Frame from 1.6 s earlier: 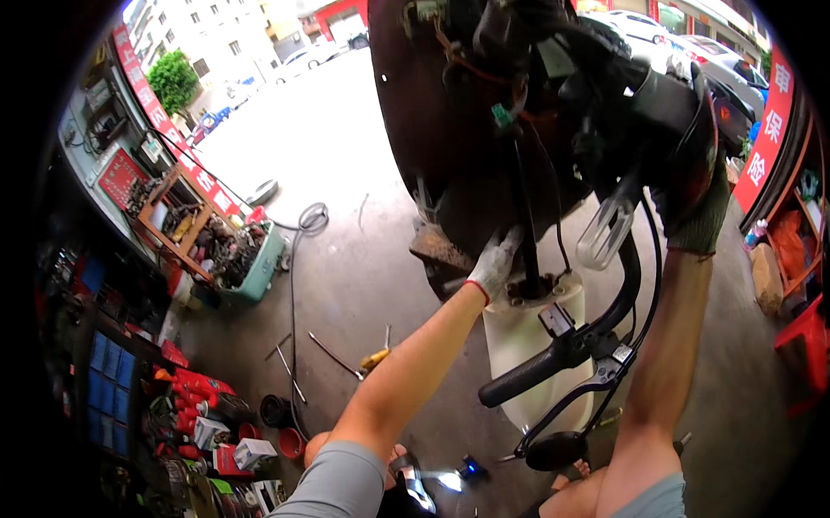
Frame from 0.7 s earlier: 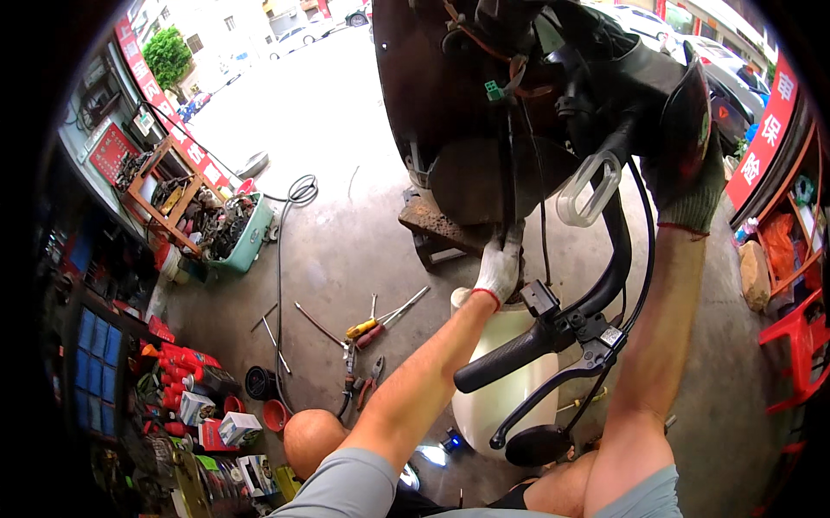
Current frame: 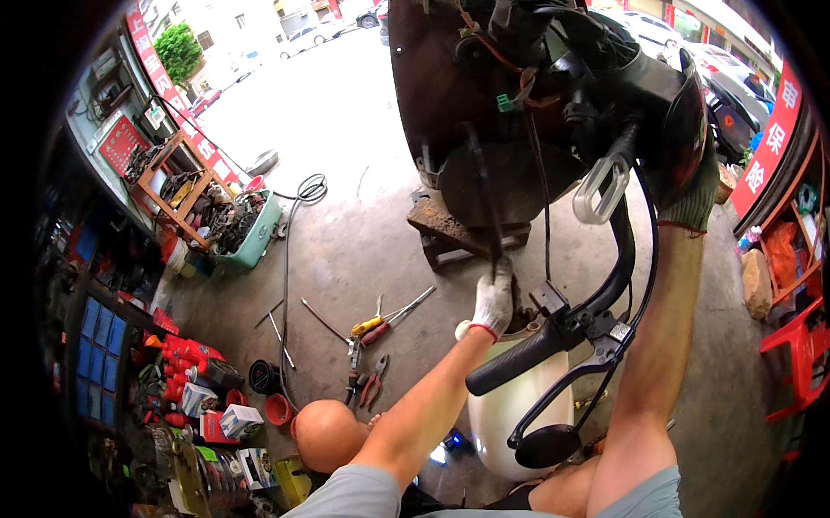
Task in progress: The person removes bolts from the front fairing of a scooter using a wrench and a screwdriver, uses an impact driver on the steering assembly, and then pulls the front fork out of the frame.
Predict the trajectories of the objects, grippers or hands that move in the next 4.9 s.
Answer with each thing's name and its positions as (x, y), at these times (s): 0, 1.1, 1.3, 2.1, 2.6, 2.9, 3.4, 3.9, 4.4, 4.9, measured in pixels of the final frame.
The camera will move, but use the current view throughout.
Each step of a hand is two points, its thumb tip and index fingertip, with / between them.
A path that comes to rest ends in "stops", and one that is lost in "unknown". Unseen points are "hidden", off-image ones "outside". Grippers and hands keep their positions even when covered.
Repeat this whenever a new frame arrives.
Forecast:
front fork with white fender: (512, 337) (481, 272) (479, 270) (478, 272) (484, 285) (478, 300) (484, 304) (481, 303) (473, 298) (482, 298)
black handlebar assembly: (622, 227) (599, 221) (593, 218) (611, 214) (574, 200) stops
small metal bearing ring: hidden hidden hidden hidden hidden hidden hidden (494, 280) (483, 217) (484, 219)
left hand: (504, 258)/(513, 275) (467, 208)/(466, 208) (465, 203)/(472, 208) (478, 225)/(480, 217) (488, 247)/(496, 236) (494, 265)/(507, 246) (496, 291)/(495, 274) (493, 282)/(491, 262) (486, 234)/(487, 220) (485, 236)/(486, 226)
right hand: (699, 129)/(668, 97) (667, 148)/(644, 120) (665, 147)/(642, 124) (640, 184)/(642, 172) (498, 173)/(497, 153) (468, 187)/(480, 190) (474, 191)/(484, 191) (470, 192)/(482, 190) (483, 177)/(483, 179) (504, 262)/(496, 264)

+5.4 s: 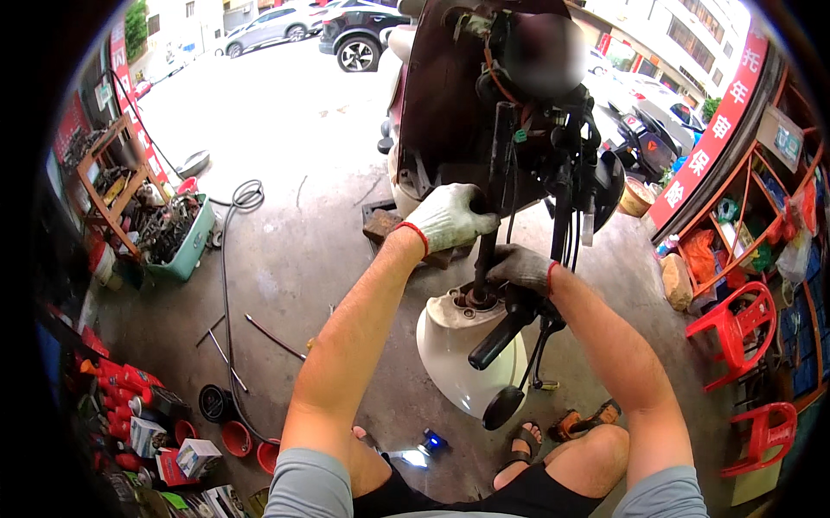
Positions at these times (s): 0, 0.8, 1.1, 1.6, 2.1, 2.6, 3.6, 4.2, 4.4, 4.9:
front fork with white fender: (473, 308) (476, 306) (478, 303) (478, 308) (475, 308) (476, 307) (458, 303) (469, 288) (460, 280) (455, 283)
black handlebar assembly: (563, 220) (563, 220) (563, 220) (563, 220) (563, 220) (563, 220) (579, 233) (569, 231) (567, 229) (561, 225)
small metal bearing ring: (485, 207) (481, 80) (345, 247) (295, 392) (291, 403) hidden hidden hidden hidden hidden
left hand: (493, 223)/(478, 212) (481, 82)/(459, 89) (360, 252)/(352, 254) (301, 396)/(288, 392) (293, 409)/(278, 400) (389, 266)/(392, 249) (460, 228)/(461, 227) (477, 214)/(475, 219) (463, 207)/(460, 211) (433, 253)/(429, 241)
right hand: (489, 279)/(479, 269) (489, 280)/(479, 267) (496, 275)/(487, 267) (501, 275)/(488, 268) (497, 278)/(489, 270) (497, 282)/(483, 272) (534, 290)/(544, 289) (524, 298)/(533, 294) (526, 298)/(533, 292) (516, 298)/(515, 279)

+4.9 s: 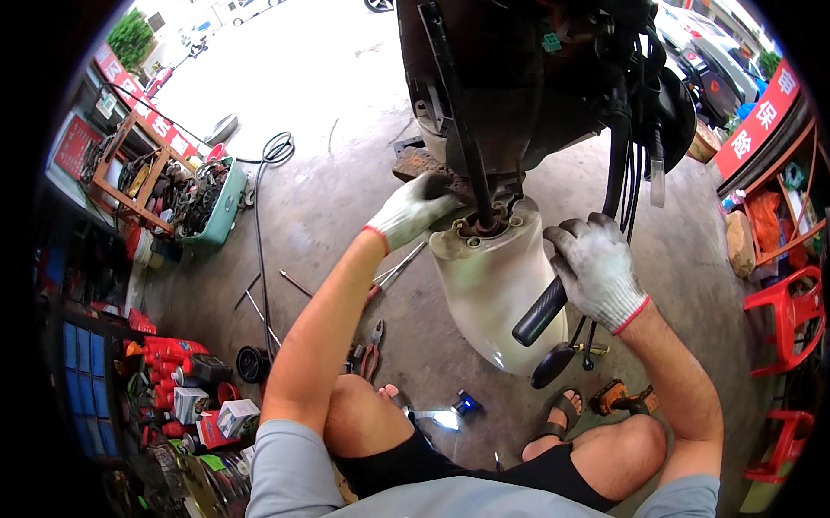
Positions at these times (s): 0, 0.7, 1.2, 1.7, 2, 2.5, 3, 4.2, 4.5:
air blow gun with hose: (354, 356) (354, 356) (340, 325) (338, 299) (395, 295) (551, 243) (534, 246) (539, 253) (529, 264)
left hand: (454, 201)/(452, 185) (337, 376)/(333, 372) (354, 354)/(345, 354) (328, 331)/(339, 334) (361, 323)/(373, 332) (506, 308)/(505, 302) (475, 221)/(471, 208) (471, 227)/(473, 215) (453, 225)/(461, 210)
right hand: (557, 260)/(556, 235) (610, 325)/(585, 286) (522, 386)/(496, 370) (432, 353)/(439, 326) (435, 242)/(437, 212) (540, 216)/(543, 188) (515, 224)/(505, 229) (515, 224)/(507, 231) (494, 239)/(496, 245)

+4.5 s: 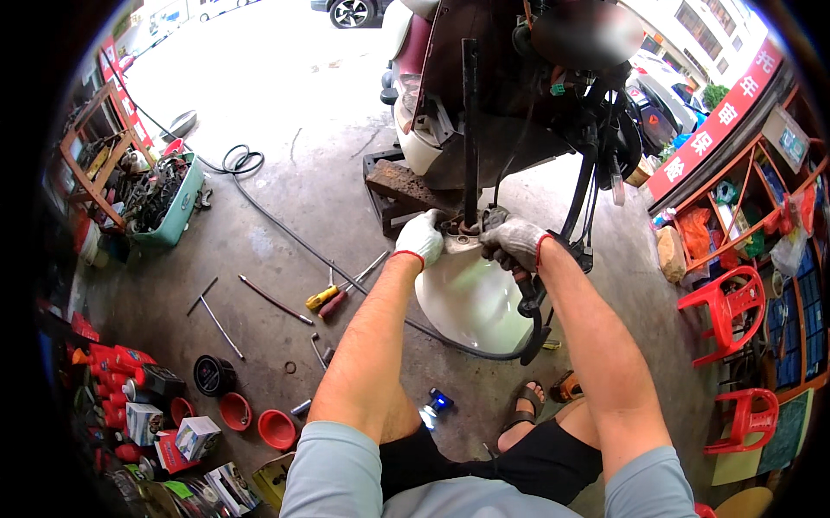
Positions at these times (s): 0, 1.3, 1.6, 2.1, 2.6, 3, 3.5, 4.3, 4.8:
air blow gun with hose: (512, 256) (523, 232) (520, 235) (511, 261) (515, 259) (516, 262) (518, 265) (511, 252) (509, 249)
right hand: (483, 236)/(484, 241) (504, 209)/(499, 216) (487, 220)/(492, 227) (484, 240)/(486, 245) (494, 239)/(496, 239) (496, 241)/(500, 245) (508, 249)/(508, 248) (491, 227)/(491, 229) (492, 220)/(489, 224)

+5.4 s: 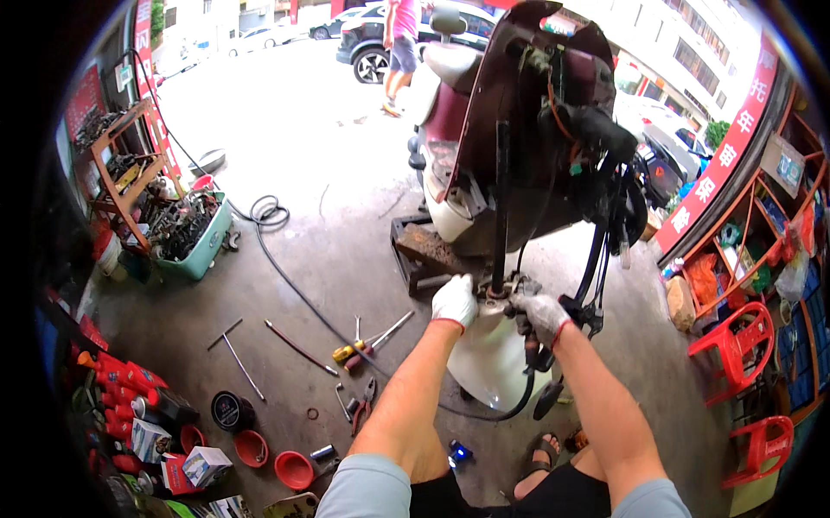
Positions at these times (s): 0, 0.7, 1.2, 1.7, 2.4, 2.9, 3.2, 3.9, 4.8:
air blow gun with hose: (527, 324) (530, 323) (417, 295) (358, 402) (372, 422) stops
orange and black impact driver: (577, 440) (577, 440) (577, 440) (577, 440) (577, 440) (600, 430) (615, 424) (667, 413) (601, 437)
metal driver socket: hidden (656, 411) hidden hidden hidden (624, 403) (631, 404) hidden hidden
left hand: (468, 292)/(467, 285) (502, 345)/(504, 351) (395, 319)/(386, 327) (353, 432)/(349, 432) (359, 449)/(353, 448) (338, 428)/(333, 426) (290, 414)/(288, 409) (616, 434)/(613, 404) (576, 448)/(557, 421)
right hand: (514, 297)/(514, 305) (522, 293)/(521, 284) (590, 353)/(578, 346) (604, 381)/(594, 379) (662, 382)/(654, 384) (579, 454)/(594, 449) (593, 432)/(595, 433) (663, 361)/(663, 345) (607, 372)/(605, 348)

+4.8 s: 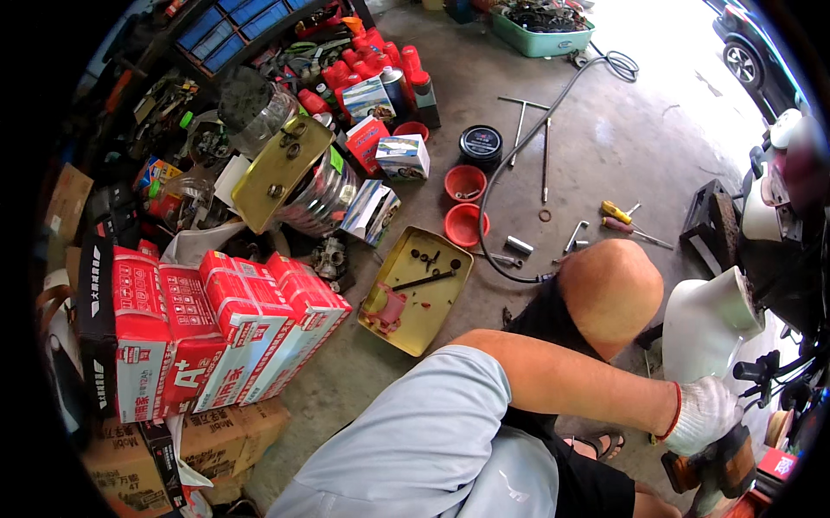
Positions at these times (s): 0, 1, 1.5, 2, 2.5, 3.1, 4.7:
orange and black impact driver: (720, 464) (721, 451) (709, 465) (688, 480) (693, 486) (688, 487) (717, 503)
left hand: (694, 455)/(717, 418) (679, 437)/(699, 407) (674, 438)/(706, 417) (652, 458)/(685, 436) (660, 471)/(687, 446) (660, 468)/(678, 445) (728, 406)/(726, 393)
right hand: (728, 443)/(741, 430) (683, 467)/(710, 435) (677, 481)/(696, 459) (663, 500)/(683, 476) (671, 503)/(682, 488) (666, 507)/(682, 487) (687, 504)/(706, 483)

